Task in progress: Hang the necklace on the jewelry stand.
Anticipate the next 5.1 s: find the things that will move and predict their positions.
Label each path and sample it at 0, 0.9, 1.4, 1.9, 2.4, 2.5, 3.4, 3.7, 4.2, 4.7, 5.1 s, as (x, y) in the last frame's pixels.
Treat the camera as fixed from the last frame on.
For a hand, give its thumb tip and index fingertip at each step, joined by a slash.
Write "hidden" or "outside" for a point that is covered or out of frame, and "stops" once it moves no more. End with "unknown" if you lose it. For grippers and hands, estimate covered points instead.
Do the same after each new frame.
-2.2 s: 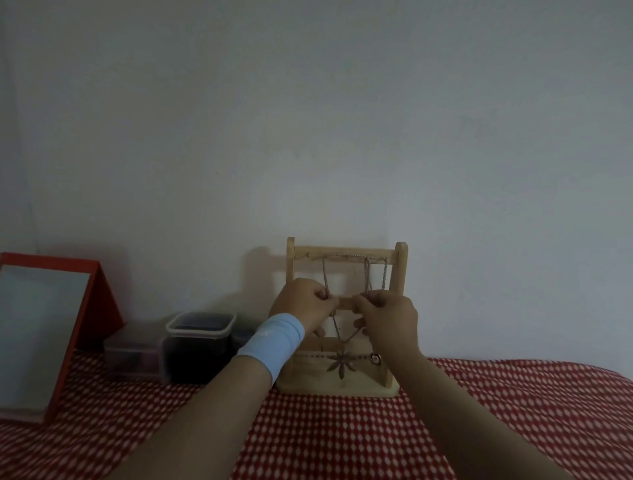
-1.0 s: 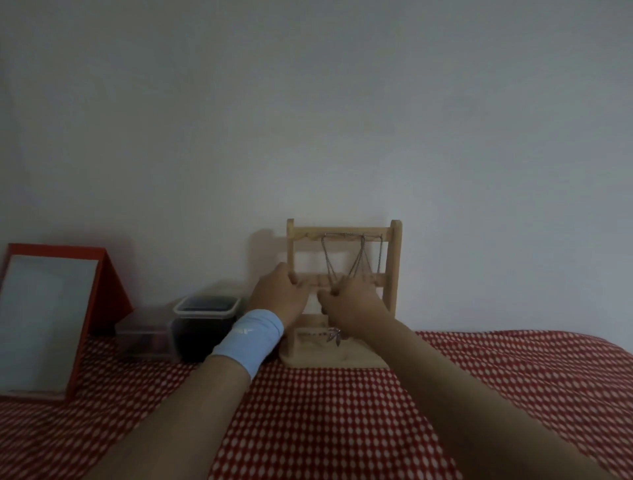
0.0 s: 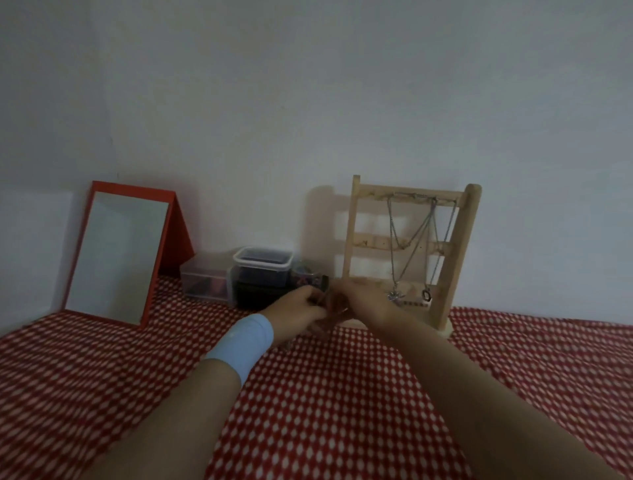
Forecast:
thin metal chain necklace: (321, 329) (383, 361) (404, 386) (394, 363) (385, 357) (386, 354) (379, 342) (387, 344) stops
thin metal chain necklace: (302, 341) (319, 344) (338, 354) (315, 341) (325, 330) (321, 330) (333, 334) (336, 332) (341, 328) stops
left hand: (328, 313)/(331, 307) (371, 329)/(379, 346) (371, 363)/(371, 358) (349, 316)/(344, 320) (351, 304)/(356, 309) (349, 299)/(353, 307) (361, 314)/(363, 314) (360, 304)/(365, 299) stops
right hand: (331, 281)/(327, 304) (398, 340)/(398, 347) (383, 373)/(388, 365) (381, 328)/(381, 334) (356, 325)/(347, 326) (360, 316)/(353, 328) (365, 306)/(359, 298) (363, 306)/(361, 299) (371, 296)/(367, 299) (369, 293)/(366, 297) (368, 303)/(367, 308)

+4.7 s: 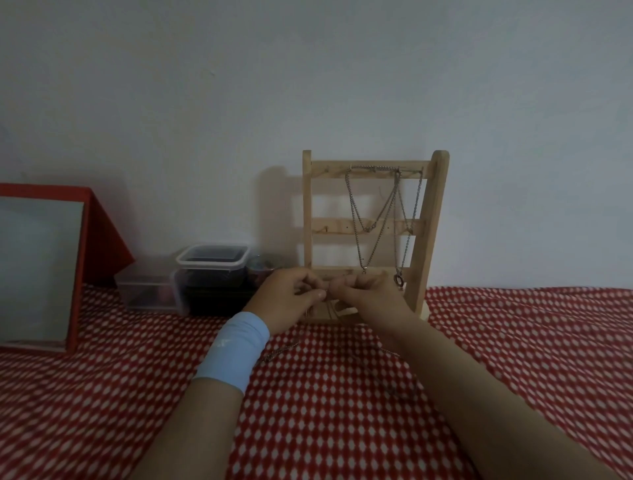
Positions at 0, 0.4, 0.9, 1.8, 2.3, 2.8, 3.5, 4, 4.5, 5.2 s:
thin metal chain necklace: (351, 341) (353, 342) (350, 333) (370, 313) (327, 308) (346, 294) (350, 238) (354, 227) (339, 242) (333, 239)
thin metal chain necklace: (295, 337) (296, 336) (305, 340) (257, 296) (263, 351) (263, 351) (263, 351) (263, 351) (263, 351) (243, 363)
left hand: (322, 293)/(326, 293) (322, 297)/(327, 290) (326, 293)/(336, 298) (209, 264)/(213, 272) (318, 303)/(325, 284) (322, 295)/(322, 317) (325, 236)/(326, 256) (319, 221)/(300, 247) (320, 267)/(320, 284) (249, 363)/(250, 349)
right hand: (332, 287)/(329, 292) (331, 298)/(330, 304) (328, 283)/(334, 306) (368, 265)/(368, 285) (338, 265)/(337, 285) (357, 258)/(369, 282) (366, 239)/(362, 255) (390, 227)/(400, 254) (357, 267)/(373, 298) (271, 349)/(276, 348)

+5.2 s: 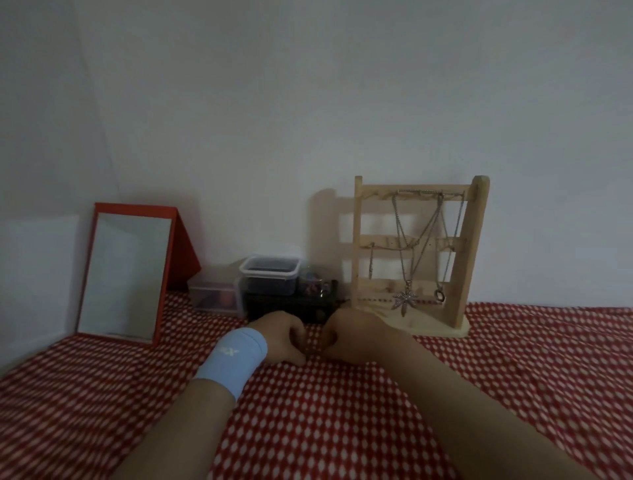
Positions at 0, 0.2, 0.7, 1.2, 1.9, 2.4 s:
thin metal chain necklace: (314, 356) (322, 342) (378, 314) (425, 278) (454, 244) (428, 173)
left hand: (305, 363)/(306, 350) (303, 354)/(302, 348) (359, 315)/(360, 296) (391, 303)/(388, 324) (420, 231)/(408, 253) (373, 180)/(364, 207)
right hand: (323, 351)/(327, 352) (331, 328)/(341, 339) (367, 278)/(360, 294) (421, 249)/(429, 262) (414, 251)/(400, 256) (430, 178)/(426, 200)

